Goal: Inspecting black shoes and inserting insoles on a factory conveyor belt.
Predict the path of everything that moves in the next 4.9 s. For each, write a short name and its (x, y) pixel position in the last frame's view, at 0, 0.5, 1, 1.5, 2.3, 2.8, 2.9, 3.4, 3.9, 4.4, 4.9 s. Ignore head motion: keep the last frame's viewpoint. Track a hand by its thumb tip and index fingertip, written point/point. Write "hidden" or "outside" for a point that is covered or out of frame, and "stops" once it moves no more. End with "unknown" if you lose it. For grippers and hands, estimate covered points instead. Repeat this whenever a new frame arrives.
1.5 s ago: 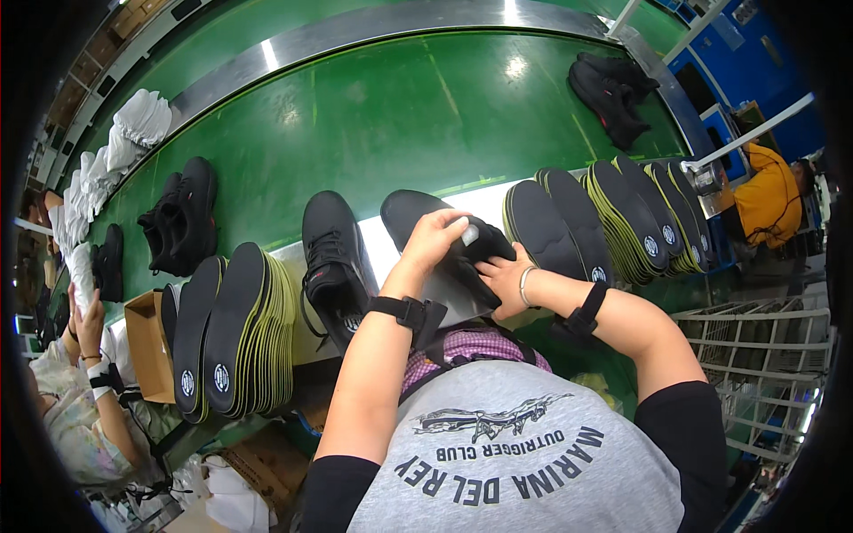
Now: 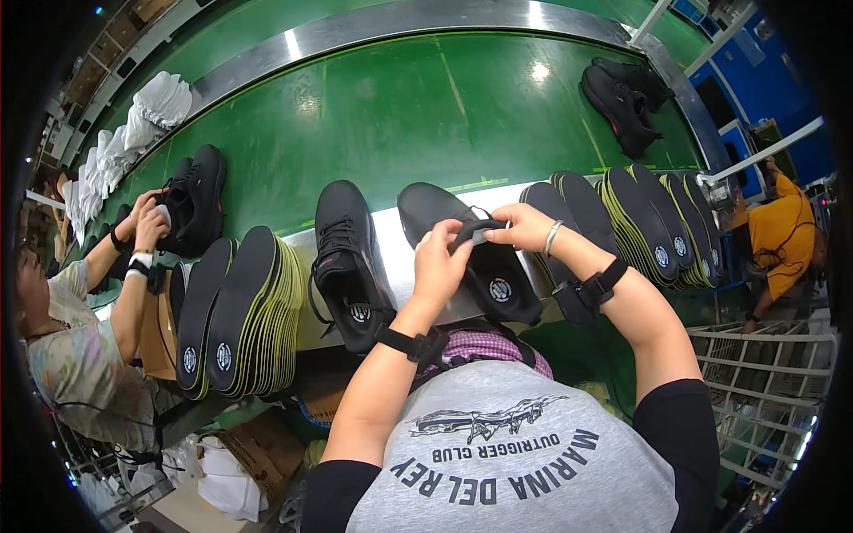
black sneaker: (467, 251) (457, 259) (455, 256) (456, 249) (456, 249) (456, 249) (456, 249) (456, 249) (456, 249) (455, 240) (392, 144)
black sneaker: (348, 264) (348, 264) (348, 264) (359, 264) (412, 270) (415, 270) (416, 270) (416, 270) (412, 269) (399, 248) (341, 130)
left hand: (468, 245)/(456, 223) (455, 238)/(443, 214) (458, 242)/(444, 218) (354, 277)/(342, 254) (396, 247)/(392, 231) (399, 252)/(397, 229) (401, 256)/(396, 230) (398, 259)/(395, 229) (401, 263)/(389, 238) (460, 275)/(421, 219) (346, 152)/(325, 118)
right hand: (486, 237)/(488, 231) (472, 236)/(475, 239) (477, 236)/(483, 240) (483, 238)/(476, 206) (407, 244)/(415, 241) (408, 244)/(413, 241) (409, 244)/(412, 241) (408, 243)/(412, 241) (415, 250)/(413, 238) (494, 282)/(489, 270) (455, 292)/(457, 284)

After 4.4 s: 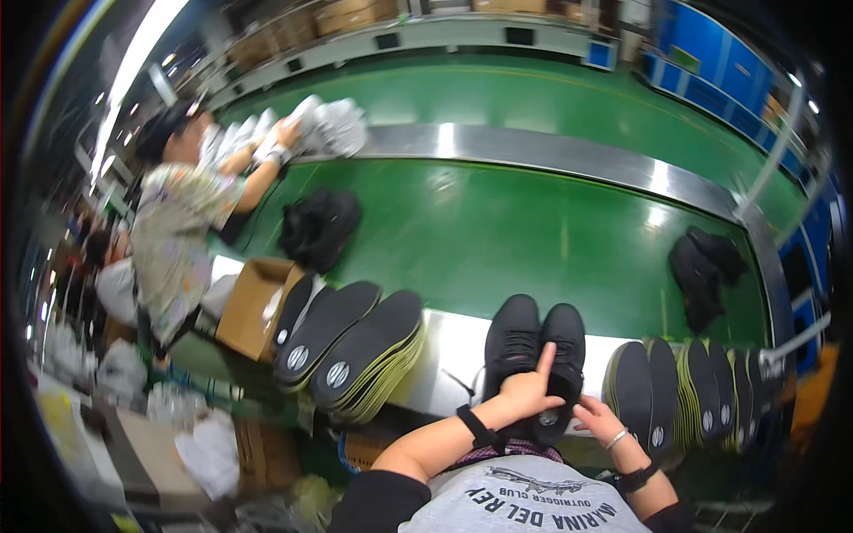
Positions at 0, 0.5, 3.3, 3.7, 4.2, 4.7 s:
black sneaker: (561, 366) (540, 273) (482, 245) stops
black sneaker: (512, 357) (504, 245) (441, 239) stops
black sneaker: (694, 282) (694, 282) (694, 282) (694, 282) (694, 282) (665, 282)
left hand: (552, 395)/(541, 341) (506, 266)/(499, 231) (481, 382)/(476, 368) (505, 396)/(497, 353) (504, 408)/(487, 356) (494, 409)/(474, 361)
right hand: (572, 410)/(570, 400) (530, 411)/(533, 404) unknown

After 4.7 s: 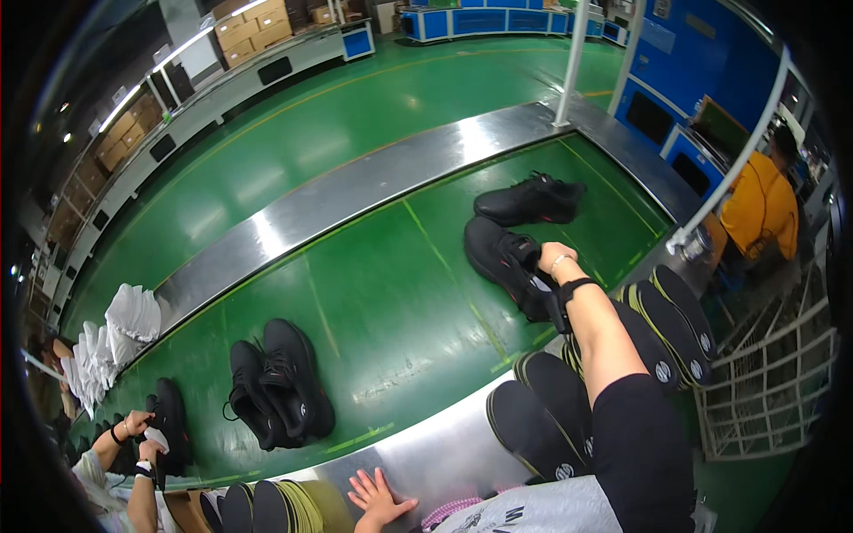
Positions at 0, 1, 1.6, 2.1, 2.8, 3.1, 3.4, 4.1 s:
black sneaker: (509, 266) (492, 269) (383, 474) (364, 495) (360, 511) stops
black sneaker: (530, 201) (516, 229) (401, 465) (415, 498) (452, 509) (455, 511) (456, 509) (451, 502)
left hand: (421, 503)/(374, 470) (431, 498)/(388, 468) (420, 502)/(367, 468) (363, 519)/(337, 498) (432, 483)/(418, 468) (446, 491)/(431, 469) (444, 496)/(428, 467) (439, 492)/(426, 457)
right hand: (545, 260)/(546, 255) (525, 253)/(528, 245) (425, 479)/(434, 458) (456, 492)/(453, 462) (451, 477)/(444, 467) (447, 477)/(447, 469) (447, 476)/(449, 466) (440, 468)/(446, 467)

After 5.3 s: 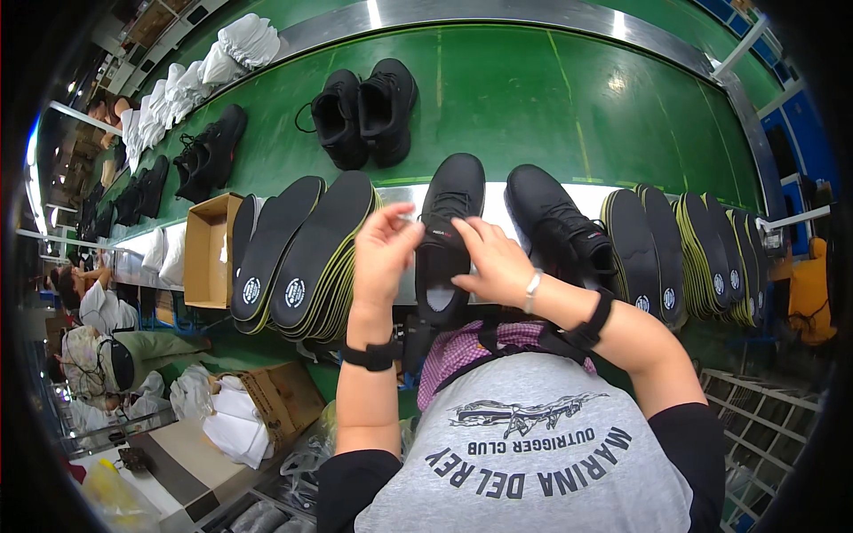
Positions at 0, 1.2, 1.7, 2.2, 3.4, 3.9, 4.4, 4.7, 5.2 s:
black sneaker: (448, 237) (495, 266) (496, 263) (490, 249) (482, 244) (491, 246) (483, 243) stops
black and yellow-green insole: hidden hidden hidden (666, 245) (680, 228) (538, 281) (531, 276) (523, 266) (522, 251)
left hand: (423, 229)/(417, 210) (491, 242)/(486, 205) (488, 240)/(484, 205) (473, 233)/(474, 217) (475, 248)/(471, 221) (508, 221)/(504, 216) stops
right hand: (464, 274)/(460, 228) (500, 225)/(501, 232) (499, 223)/(501, 231) (578, 226)/(579, 204) (677, 239)/(681, 236) (575, 326)/(583, 319) (547, 322)/(562, 291) (551, 305)/(554, 298) (529, 287)/(530, 283)

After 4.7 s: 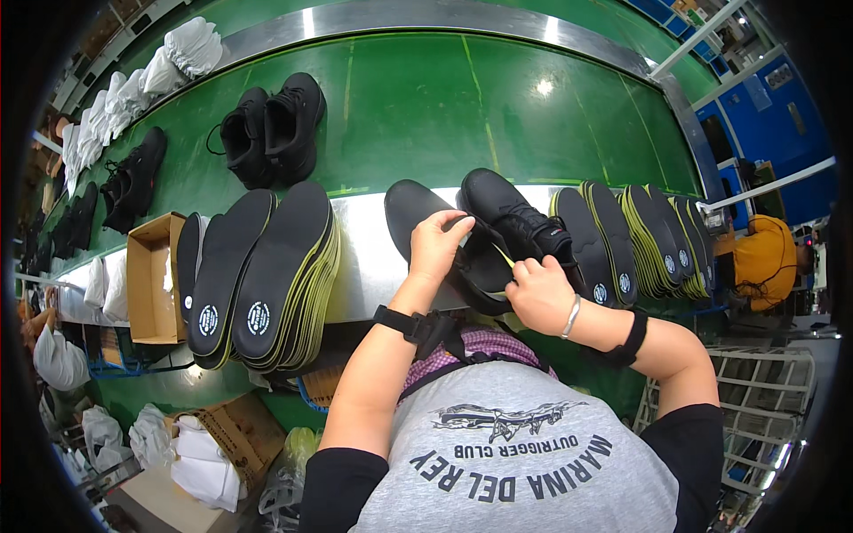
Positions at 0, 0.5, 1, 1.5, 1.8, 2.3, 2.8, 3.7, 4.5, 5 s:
black sneaker: (446, 247) (444, 245) (444, 247) (448, 249) (447, 245) (418, 235) stops
black sneaker: (517, 224) (517, 224) (517, 224) (517, 224) (517, 224) (519, 235) (522, 237) (530, 270) (528, 269) (510, 233)
black and yellow-green insole: (490, 266) (483, 253) (479, 256) (476, 272) (468, 271) (445, 271) (422, 272) stops
left hand: (469, 221)/(463, 217) (470, 221)/(465, 217) (470, 221)/(465, 217) (469, 231)/(463, 220) (437, 237)/(447, 218) (497, 278)/(476, 222) (539, 262)/(526, 221) (519, 235)/(514, 209) (516, 232)/(515, 208) (504, 235)/(508, 218)
right hand: (519, 302)/(520, 294) (490, 288)/(490, 284) (496, 296)/(493, 289) (510, 316)/(503, 304) (506, 295)/(494, 272) (558, 285)/(566, 288) (552, 244)/(546, 212) (531, 217)/(520, 226) (527, 216)/(516, 222) (599, 255)/(614, 245)

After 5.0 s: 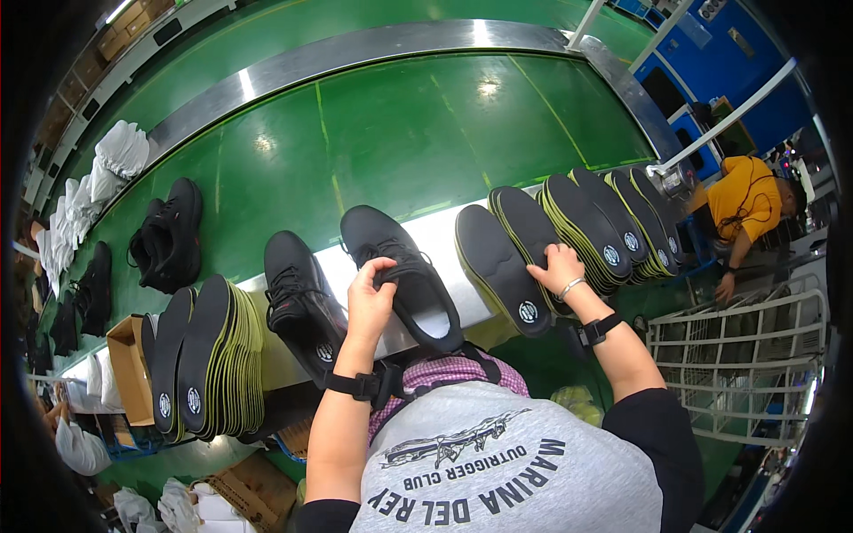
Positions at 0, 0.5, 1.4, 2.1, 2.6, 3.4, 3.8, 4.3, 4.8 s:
black and yellow-green insole: (533, 235) (532, 226) (492, 311) (438, 300) (441, 293) hidden hidden (442, 305) (428, 307)
left hand: (393, 282)/(394, 263) (372, 263)/(344, 239) (421, 282)/(414, 263) (411, 265)/(410, 266) (414, 265)/(412, 266) (416, 268)/(410, 266) (413, 269)/(408, 266) (413, 271)/(409, 268) (403, 259)/(405, 262)
right hand: (527, 266)/(545, 249) (545, 255)/(548, 254) (508, 316)/(517, 327) (447, 321)/(454, 307) (455, 318)/(461, 312) (455, 317)/(451, 312) (466, 325)/(463, 318) (480, 342)/(473, 329) (431, 341)/(426, 307)

